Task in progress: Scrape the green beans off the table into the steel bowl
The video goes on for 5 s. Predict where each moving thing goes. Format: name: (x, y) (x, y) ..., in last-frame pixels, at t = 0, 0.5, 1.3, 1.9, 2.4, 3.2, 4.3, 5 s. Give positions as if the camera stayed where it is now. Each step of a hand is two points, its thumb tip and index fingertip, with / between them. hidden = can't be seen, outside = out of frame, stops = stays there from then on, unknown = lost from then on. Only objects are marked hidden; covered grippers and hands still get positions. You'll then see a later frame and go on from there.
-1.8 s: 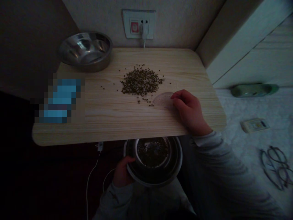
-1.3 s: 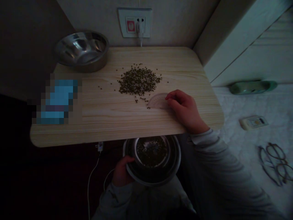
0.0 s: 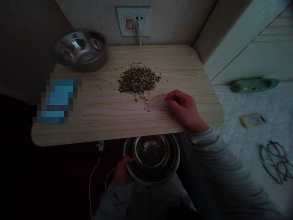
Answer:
clear plastic protractor: (158, 103) (160, 105) (158, 104) (155, 110) (155, 127) (157, 107) (148, 128) (158, 100)
nested steel bowls with beans: (152, 155) (151, 156) (152, 155) (152, 155) (152, 155) (151, 155) (146, 153) (149, 155)
left hand: (137, 158)/(141, 154) (136, 159)/(140, 156) (137, 158)/(140, 156) (137, 158)/(142, 154) (136, 158)/(141, 154) (135, 158)/(138, 154) (131, 156)/(134, 154) (134, 159)/(137, 155)
right hand: (170, 103)/(166, 103) (171, 104)/(168, 104) (169, 104)/(165, 103) (164, 109)/(163, 110) (164, 123)/(163, 125) (166, 108)/(165, 109) (157, 127)/(154, 125) (168, 100)/(165, 100)

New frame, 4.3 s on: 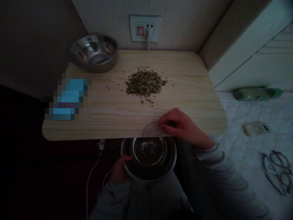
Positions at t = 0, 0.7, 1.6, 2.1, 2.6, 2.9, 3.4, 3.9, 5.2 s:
clear plastic protractor: (153, 130) (163, 103) (158, 113) (154, 129) (141, 117) (155, 111) (166, 107) (176, 90) (157, 97)
right hand: (162, 129)/(159, 127) (173, 103)/(171, 104) (168, 113)/(166, 113) (163, 126)/(161, 126) (148, 122)/(148, 121) (160, 115)/(161, 116) (172, 112)/(173, 114) (185, 93)/(185, 95) (167, 97)/(163, 98)

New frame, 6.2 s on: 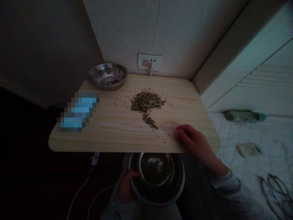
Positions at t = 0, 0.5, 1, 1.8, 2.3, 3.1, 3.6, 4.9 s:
clear plastic protractor: (170, 129) (161, 144) (169, 128) (159, 144) (159, 146) (177, 123) (165, 121) (159, 134)
nested steel bowls with beans: (156, 173) (158, 171) (156, 172) (154, 171) (154, 172) (157, 173) hidden (150, 170)
right hand: (179, 132)/(177, 131) (172, 148)/(168, 146) (179, 129)/(175, 127) (171, 148)/(166, 145) (169, 154)/(168, 154) (186, 125)/(184, 125) (175, 122)/(172, 121) (169, 136)/(167, 136)

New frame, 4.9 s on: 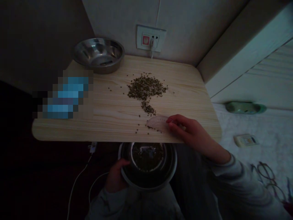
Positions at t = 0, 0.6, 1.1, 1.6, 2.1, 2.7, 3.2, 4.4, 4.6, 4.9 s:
clear plastic protractor: (158, 123) (154, 126) (138, 134) (147, 113) (139, 130) (175, 127) (165, 139) (163, 130) stops
nested steel bowls with beans: (147, 159) (148, 159) (137, 156) (138, 156) (137, 156) (144, 158) (149, 160) stops
left hand: (132, 161)/(136, 159) (133, 161)/(135, 159) (123, 159)/(127, 156) (123, 160)/(126, 159) (123, 160)/(126, 158) (129, 161)/(133, 159) (134, 161)/(139, 159) stops
right hand: (169, 126)/(167, 126) (164, 128)/(162, 129) (150, 135)/(148, 135) (158, 113)/(156, 113) (151, 130)/(148, 130) (187, 131)/(184, 130) (179, 140)/(176, 140) (175, 134)/(171, 133) stops

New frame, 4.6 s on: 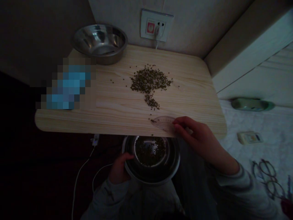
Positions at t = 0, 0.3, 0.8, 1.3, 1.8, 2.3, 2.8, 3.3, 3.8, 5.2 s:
clear plastic protractor: (164, 124) (165, 123) (164, 121) (167, 123) (166, 127) (174, 126) (167, 127) (171, 126) (178, 121) (171, 120)
right hand: (176, 128)/(173, 127) (177, 128)/(174, 126) (177, 126)/(173, 125) (179, 129)/(175, 127) (176, 133)/(174, 132) (184, 131)/(182, 131) (179, 134)/(177, 132) (181, 133)/(179, 131) (188, 127)/(185, 126) (182, 126)/(180, 124)

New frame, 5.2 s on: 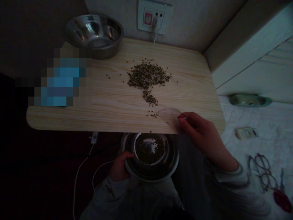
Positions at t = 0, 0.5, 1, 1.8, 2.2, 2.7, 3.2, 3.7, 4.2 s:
clear plastic protractor: (170, 117) (168, 121) (168, 119) (167, 120) (167, 118) (163, 111) (162, 112) (159, 118) (162, 121)
right hand: (181, 122)/(178, 120) (180, 126)/(176, 123) (179, 125)/(176, 123) (178, 125)/(176, 124) (179, 125)/(177, 122) (174, 116)/(171, 114) (173, 117)/(170, 116) (171, 122)/(168, 120) (175, 125)/(171, 122)

